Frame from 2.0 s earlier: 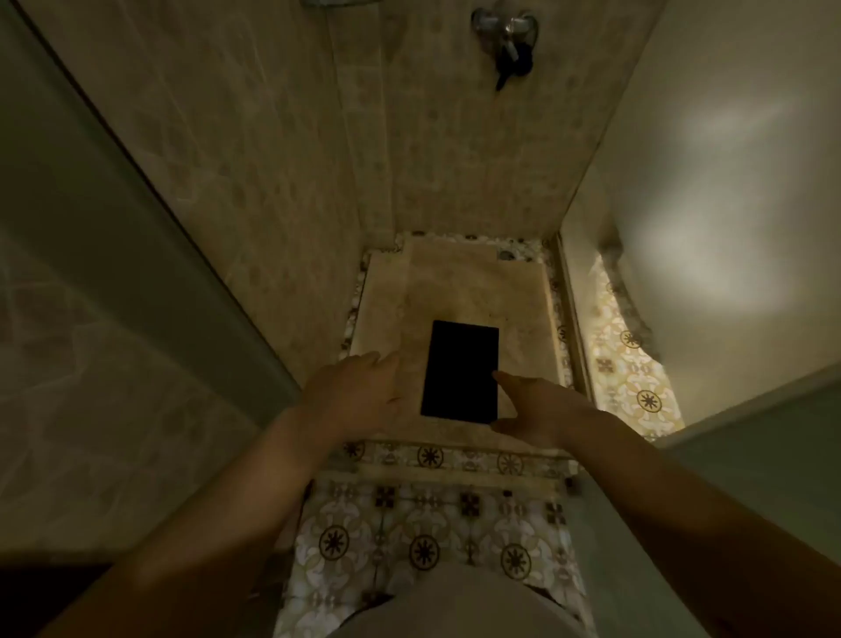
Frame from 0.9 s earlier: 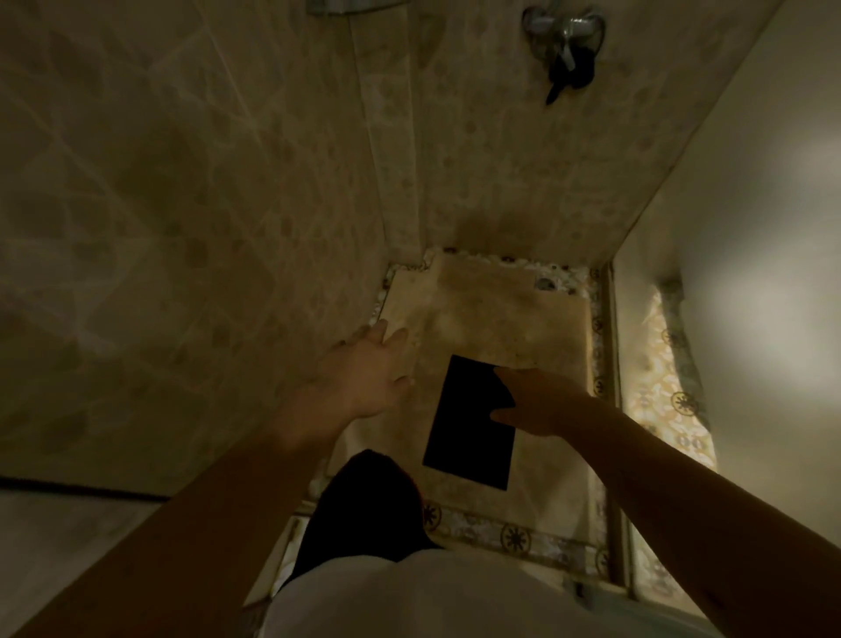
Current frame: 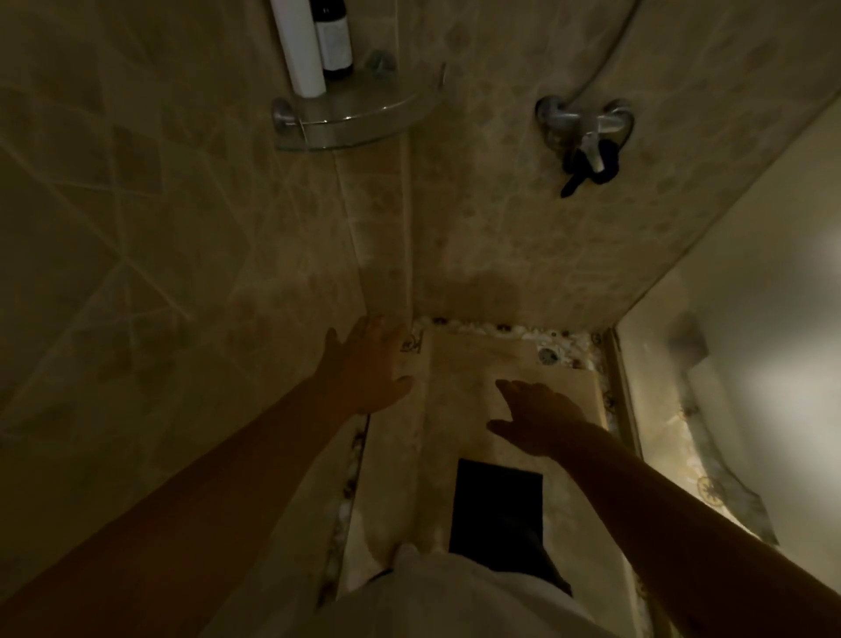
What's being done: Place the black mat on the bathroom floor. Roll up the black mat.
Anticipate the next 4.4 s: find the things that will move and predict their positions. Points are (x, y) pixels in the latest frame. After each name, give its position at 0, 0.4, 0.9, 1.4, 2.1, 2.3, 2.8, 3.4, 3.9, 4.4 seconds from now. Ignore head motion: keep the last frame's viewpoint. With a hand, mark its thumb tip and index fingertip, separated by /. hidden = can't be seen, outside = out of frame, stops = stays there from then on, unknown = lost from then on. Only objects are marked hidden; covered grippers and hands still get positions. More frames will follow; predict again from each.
left hand: (418, 374)/(403, 320) (417, 311)/(408, 268) (471, 257)/(470, 229) (567, 236)/(589, 218) (695, 297)/(737, 301) (728, 342)/(779, 361) (734, 424)/(768, 479) (668, 416)/(679, 472) (626, 423)/(636, 474) (580, 470)/(581, 514)
right hand: (485, 422)/(498, 375) (474, 347)/(485, 312) (509, 289)/(525, 268) (580, 263)/(611, 257) (671, 346)/(700, 371) (681, 382)/(708, 419) (650, 425)/(641, 474) (591, 406)/(570, 439) (553, 414)/(546, 443) (540, 459)/(527, 487)

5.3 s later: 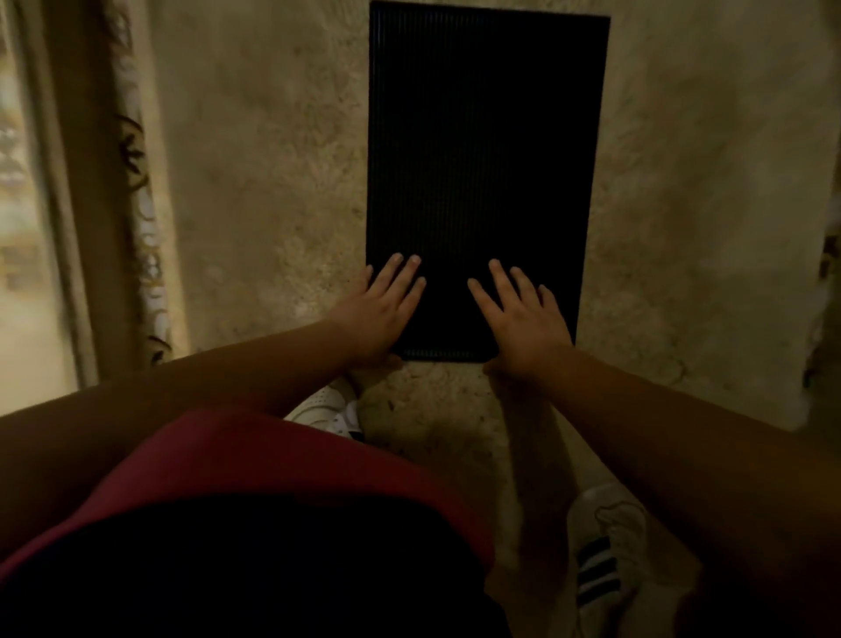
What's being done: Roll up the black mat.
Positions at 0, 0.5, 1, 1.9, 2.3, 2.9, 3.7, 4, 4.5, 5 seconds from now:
black rubber mat: (480, 182) (483, 174) (483, 170) (483, 162) (483, 158) (484, 150) (486, 164) (486, 164) (484, 155) (479, 197)
left hand: (406, 360)/(418, 272) (386, 327)/(418, 312) (406, 318)/(412, 307) (403, 294)/(411, 280) (418, 305)/(413, 248) (389, 276)/(397, 256) (401, 266)/(415, 233) (416, 281)/(448, 245) (419, 257)/(438, 215) (432, 285)/(429, 259)
right hand: (480, 365)/(475, 276) (496, 314)/(496, 290) (506, 328)/(497, 304) (509, 300)/(511, 285) (513, 313)/(521, 267) (521, 278)/(516, 262) (523, 290)/(527, 261) (526, 282)/(534, 260) (531, 267)/(535, 241) (525, 293)/(528, 271)

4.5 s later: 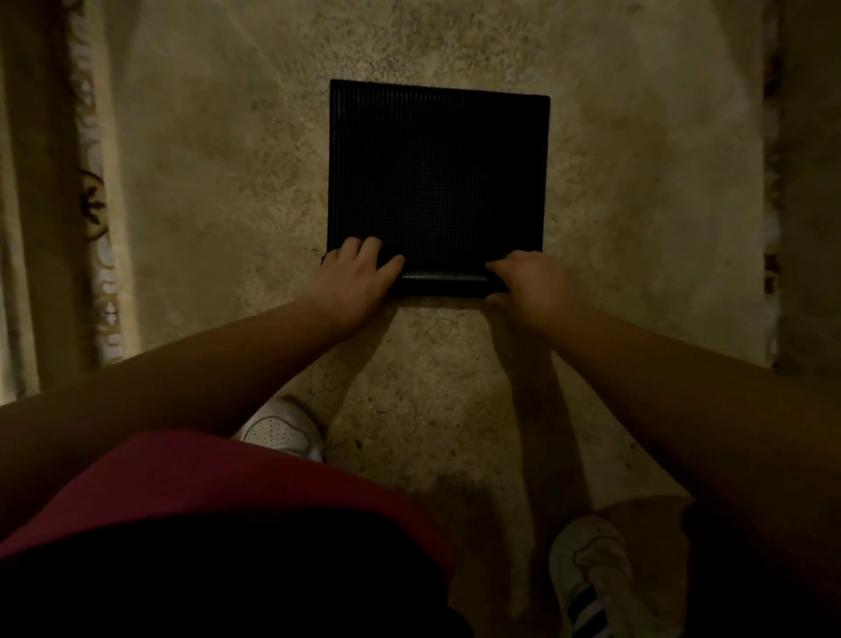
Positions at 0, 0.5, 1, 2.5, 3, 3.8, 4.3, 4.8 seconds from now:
black rubber mat: (436, 193) (434, 233) (436, 227) (433, 266) (434, 257) (435, 292) (439, 284) (440, 273)
left hand: (377, 292)/(394, 251) (391, 319)/(387, 294) (387, 304)/(404, 273) (397, 318)/(396, 278) (389, 305)/(390, 264) (390, 326)/(387, 287) (390, 321)/(397, 265) (408, 290)/(402, 254)
right hand: (488, 297)/(491, 272) (484, 323)/(486, 300) (485, 312)/(483, 278) (495, 320)/(489, 277) (494, 292)/(492, 245) (494, 327)/(492, 272) (489, 307)/(492, 263) (485, 322)/(502, 254)

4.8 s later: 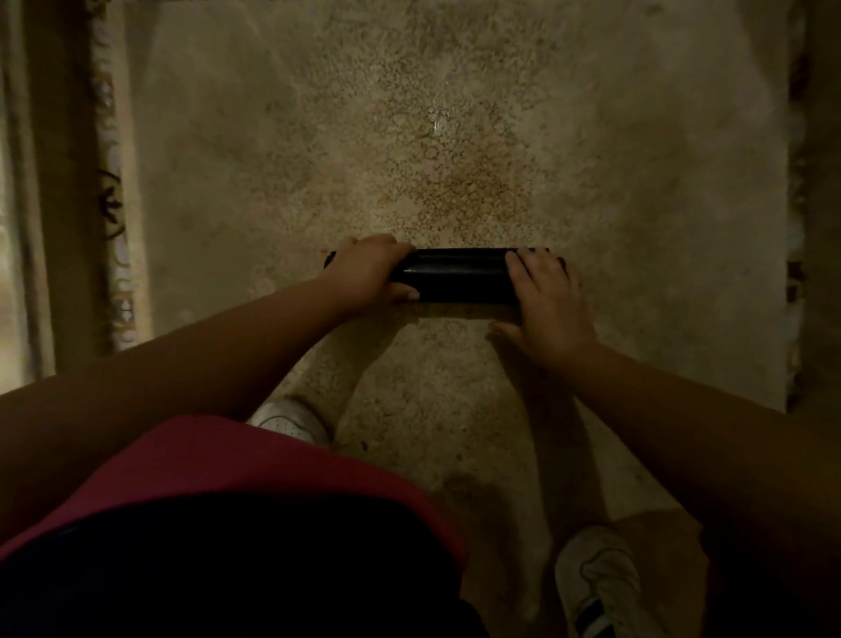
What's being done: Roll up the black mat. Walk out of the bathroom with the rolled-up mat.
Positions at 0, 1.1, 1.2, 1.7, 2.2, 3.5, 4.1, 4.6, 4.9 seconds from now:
black rubber mat: (449, 276) (450, 233) (448, 232) (443, 223) (420, 222) hidden hidden hidden hidden
left hand: (417, 293)/(411, 256) (365, 257)/(371, 199) (368, 256)/(366, 200) (349, 248)/(353, 196) (302, 232)/(301, 199) unknown
right hand: (493, 327)/(512, 257) (523, 260)/(524, 206) (522, 258)/(524, 208) (530, 255)/(531, 208) (527, 228)/(522, 200) unknown

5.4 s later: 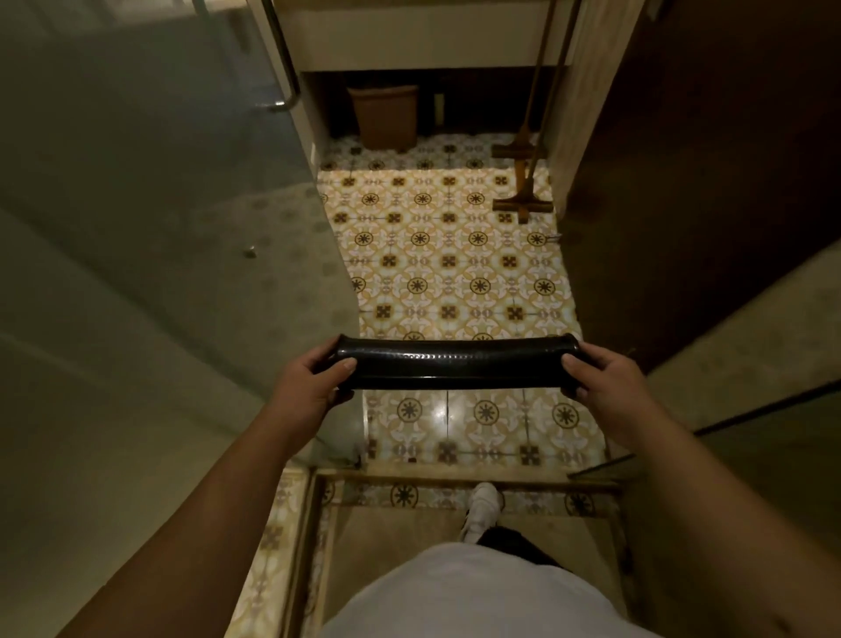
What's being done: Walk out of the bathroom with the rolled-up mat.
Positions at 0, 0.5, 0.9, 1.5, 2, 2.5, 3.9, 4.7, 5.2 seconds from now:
black rubber mat: (457, 364) (479, 265) (457, 193) (429, 127) (424, 81) (368, 56) (187, 56) (105, 43) (107, 7)
left hand: (348, 363)/(344, 337) (388, 270)/(385, 252) (385, 192)/(380, 183) (369, 131)/(362, 130) (375, 91)/(365, 90) (327, 69)/(318, 72) (169, 73)/(154, 72) (69, 50)/(56, 59) (67, 14)/(63, 8)
right hand: (560, 359)/(558, 344) (566, 255)/(561, 242) (529, 182)/(528, 177) (485, 115)/(482, 109) (470, 64)/(465, 62) (404, 36)/(399, 35) (203, 38)/(192, 38) (134, 29)/(127, 29) outside/(146, 4)

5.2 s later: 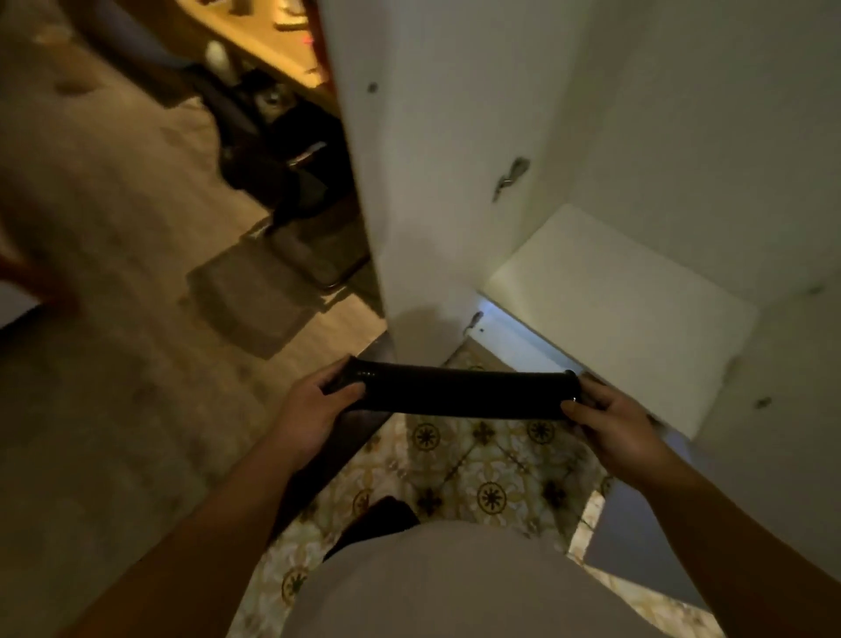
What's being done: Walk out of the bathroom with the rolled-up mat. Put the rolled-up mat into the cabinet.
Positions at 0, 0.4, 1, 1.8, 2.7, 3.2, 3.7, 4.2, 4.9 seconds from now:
black rubber mat: (463, 392) (512, 351) (575, 356) (535, 362) (524, 351) (524, 341) (500, 320) (504, 322) (511, 326)
left hand: (362, 385)/(364, 359) (434, 309)/(448, 293) (499, 325)/(507, 311) (499, 344)/(502, 328) (494, 345)/(500, 327) (496, 347)/(494, 331) (494, 342)/(482, 322) (498, 348)/(486, 324) (517, 352)/(516, 332)
right hand: (560, 403)/(555, 378) (596, 423)/(604, 399) (635, 418)/(646, 408) (561, 389)/(575, 377) (527, 362)/(543, 364) (515, 341)/(533, 346) (492, 325)/(513, 315) (494, 331)/(510, 324) (520, 366)/(541, 362)

